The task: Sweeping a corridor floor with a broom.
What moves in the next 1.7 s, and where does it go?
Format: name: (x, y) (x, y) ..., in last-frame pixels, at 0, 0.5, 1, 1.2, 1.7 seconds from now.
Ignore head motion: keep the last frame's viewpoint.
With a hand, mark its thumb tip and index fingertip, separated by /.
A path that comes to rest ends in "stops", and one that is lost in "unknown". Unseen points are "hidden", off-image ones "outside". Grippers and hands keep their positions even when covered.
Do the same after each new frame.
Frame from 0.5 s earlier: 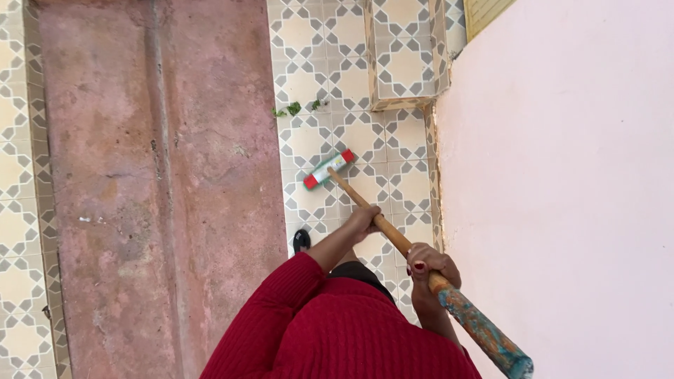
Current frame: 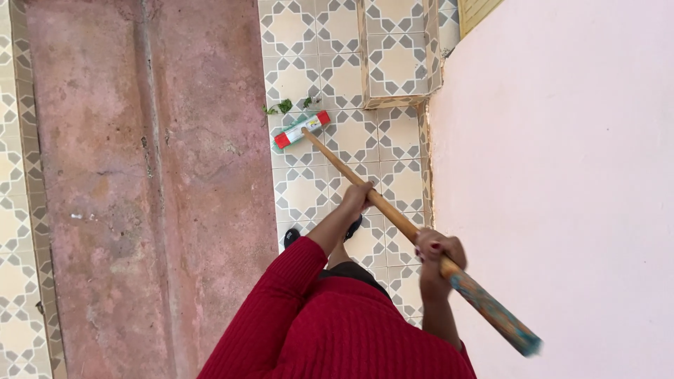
wooden-handled broom with red and green head: (374, 198) (351, 215) (361, 233) (368, 225) (385, 218)
green leaf scraps: (286, 106) (286, 106) (286, 106) (286, 106) (244, 164)
left hand: (370, 181)/(372, 187) (344, 195)/(347, 200) (358, 210)/(360, 214) (366, 203)/(368, 207) (385, 195)/(387, 199)
right hand: (431, 243)/(434, 251) (378, 252)/(381, 254) (393, 277)/(398, 284) (406, 276)/(410, 281) (463, 293)/(456, 300)

